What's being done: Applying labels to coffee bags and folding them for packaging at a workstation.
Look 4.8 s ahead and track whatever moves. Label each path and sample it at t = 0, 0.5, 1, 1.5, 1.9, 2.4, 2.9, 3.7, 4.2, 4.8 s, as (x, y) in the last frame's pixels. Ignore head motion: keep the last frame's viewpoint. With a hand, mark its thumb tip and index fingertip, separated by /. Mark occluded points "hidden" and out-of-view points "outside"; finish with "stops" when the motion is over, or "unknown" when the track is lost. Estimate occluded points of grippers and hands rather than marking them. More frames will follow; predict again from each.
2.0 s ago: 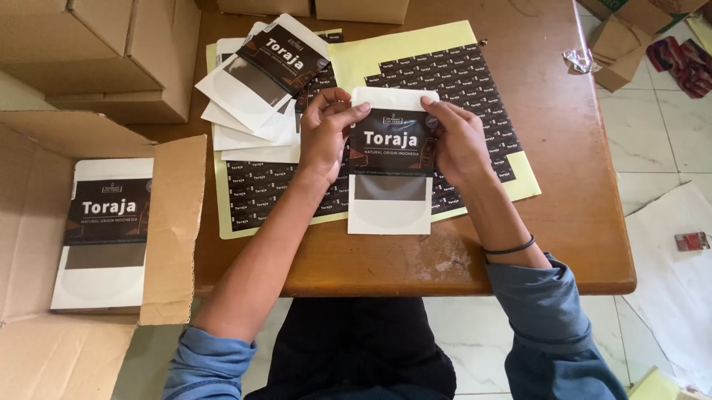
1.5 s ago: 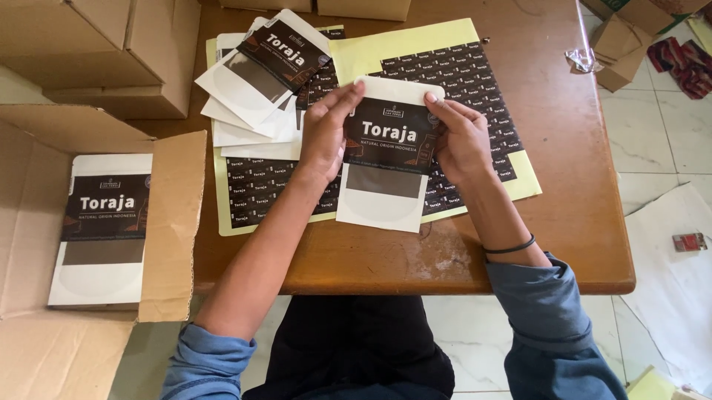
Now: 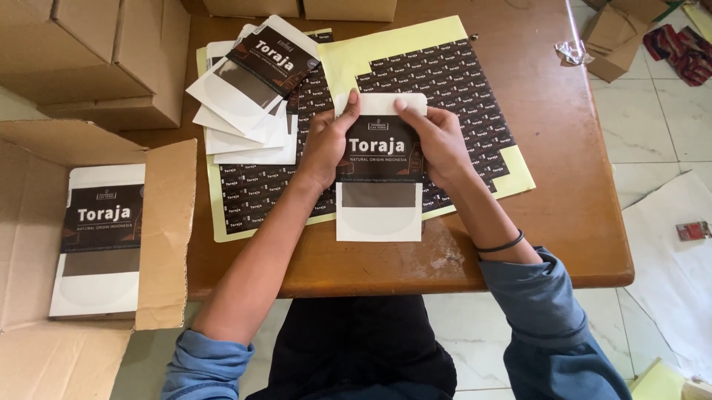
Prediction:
white Toraja coffee pouch: (379, 168) (381, 170) (381, 152) (383, 129) (374, 112) (376, 97) (375, 82) (389, 59) (390, 55) (391, 49)
left hand: (358, 91)/(362, 129) (382, 111)/(374, 123) (374, 115)/(350, 106) (383, 122)/(374, 130) (376, 105)/(366, 115) (378, 105)/(369, 112) (378, 108)/(367, 114) (385, 119)/(377, 118) (387, 125)/(379, 121) (390, 127)/(380, 121)
right hand: (394, 102)/(393, 119) (386, 112)/(393, 122) (381, 119)/(390, 126) (387, 117)/(393, 125) (378, 120)/(385, 121) (389, 118)/(392, 121) (379, 127)/(384, 120) (384, 125)/(388, 111) (386, 127)/(392, 113) (387, 133)/(393, 123)

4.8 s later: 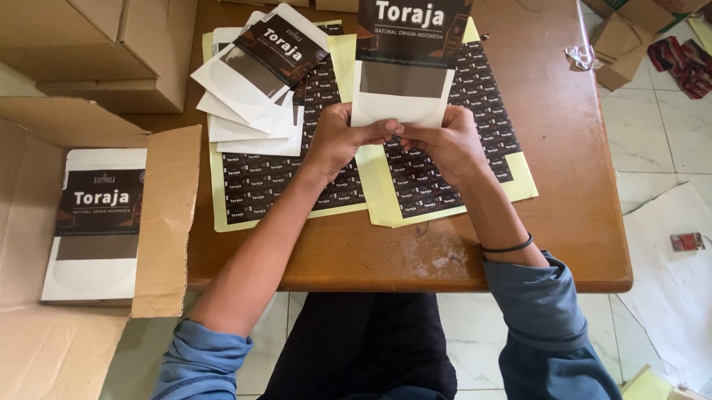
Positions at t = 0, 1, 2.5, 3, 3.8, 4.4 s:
left hand: (401, 122)/(390, 116) (395, 111)/(389, 111) stops
right hand: (396, 128)/(402, 118) (399, 114)/(406, 105) (397, 120)/(401, 113) (399, 120)/(406, 115) (402, 121)/(410, 112) (401, 116)/(411, 104)

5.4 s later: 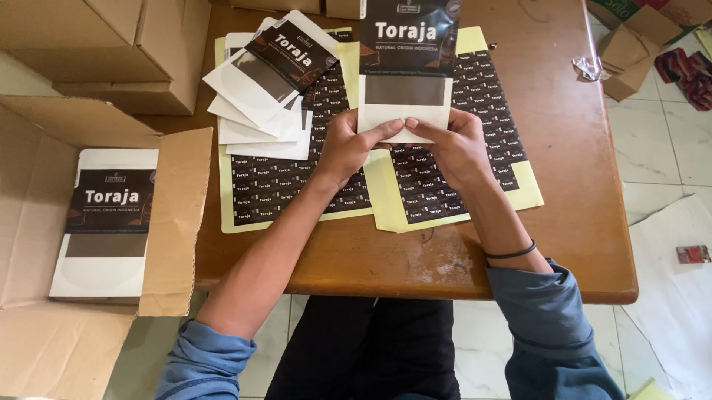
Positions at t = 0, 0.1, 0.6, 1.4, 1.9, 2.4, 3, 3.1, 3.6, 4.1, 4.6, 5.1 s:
white Toraja coffee pouch: (407, 59) (411, 57) (406, 67) (398, 83) (405, 87) (411, 86) (393, 89) (395, 92) (401, 99) (400, 105) (401, 110) (401, 122)

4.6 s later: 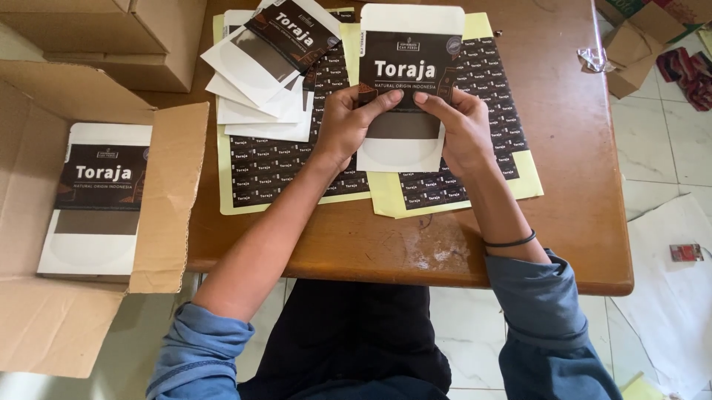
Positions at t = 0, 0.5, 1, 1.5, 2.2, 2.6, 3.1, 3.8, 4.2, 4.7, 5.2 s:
white Toraja coffee pouch: (405, 90) (404, 102) (405, 101) (405, 105) (404, 103) (402, 106) (402, 115) (402, 122) (401, 125) (398, 141) (405, 129)
left hand: (404, 91)/(395, 99) (410, 97)/(400, 105) (392, 89)/(380, 116) (390, 81)/(384, 112) (385, 77)/(359, 114) (379, 76)/(375, 113) (406, 92)/(397, 114) (411, 91)/(395, 105) (410, 94)/(395, 105) (396, 97)/(388, 102) outside/(500, 379)
right hand: (407, 93)/(413, 93) (404, 99)/(413, 96) (424, 93)/(425, 103) (435, 82)/(431, 101) (446, 75)/(426, 88) (419, 92)/(422, 90) (411, 100)/(420, 97) (411, 94)/(419, 93) (413, 96)/(421, 96) (417, 89)/(420, 95) (424, 85)/(424, 84)

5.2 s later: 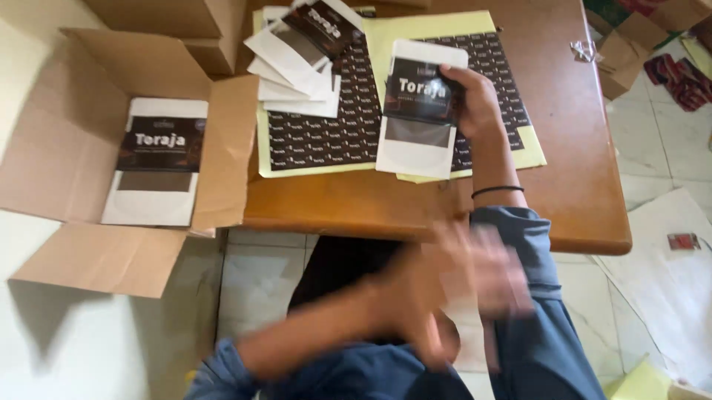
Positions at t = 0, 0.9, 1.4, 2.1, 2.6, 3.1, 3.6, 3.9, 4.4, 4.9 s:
white Toraja coffee pouch: (421, 110) (412, 120) (412, 118) (404, 112) stops
left hand: (455, 361)/(515, 308) (488, 373)/(527, 349) (488, 341)/(529, 345) (398, 48)/(348, 15) (409, 51)/(401, 58) (412, 57)/(406, 67) (411, 57)/(403, 64) (411, 47)/(402, 59) (384, 36)/(360, 76) (378, 33)/(361, 77)
right hand: (441, 68)/(439, 69) (432, 76)/(441, 85) (431, 75)/(438, 84) (419, 60)/(419, 67) (415, 57)/(417, 63) (416, 59)/(418, 65) (415, 58)/(418, 64) (418, 53)/(419, 61) (435, 54)/(429, 68) (447, 44)/(428, 65)

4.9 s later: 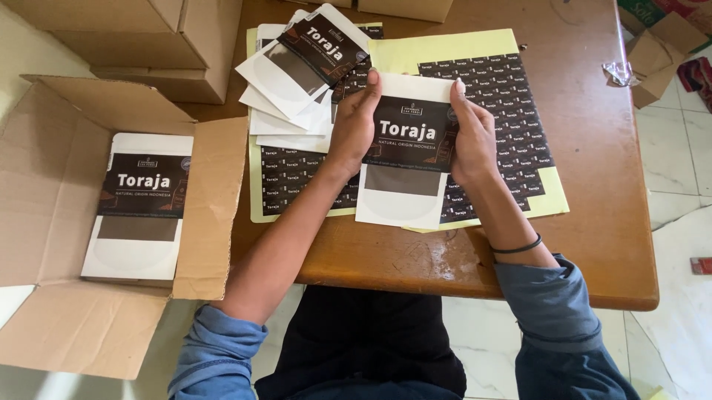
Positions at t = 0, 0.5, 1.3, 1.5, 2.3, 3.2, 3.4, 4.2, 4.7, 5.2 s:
white Toraja coffee pouch: (406, 151) (410, 150) (408, 157) (407, 161) (409, 160) (408, 157) (412, 152) (414, 133) (417, 125) (416, 115)
left hand: (376, 75)/(359, 119) (383, 78)/(357, 120) (403, 87)/(380, 125) (422, 101)/(404, 126) (416, 106)/(408, 112) (407, 107)/(391, 88) (401, 102)/(385, 84) (396, 88)/(396, 102) (413, 103)/(391, 130) (417, 103)/(374, 130)
right hand: (454, 83)/(433, 104) (462, 81)/(442, 110) (429, 105)/(428, 103) (421, 102)/(424, 111) (420, 102)/(420, 108) (428, 110)/(439, 85) (432, 104)/(441, 87) (439, 96)/(438, 99) (429, 104)/(431, 106) (425, 107)/(426, 106)

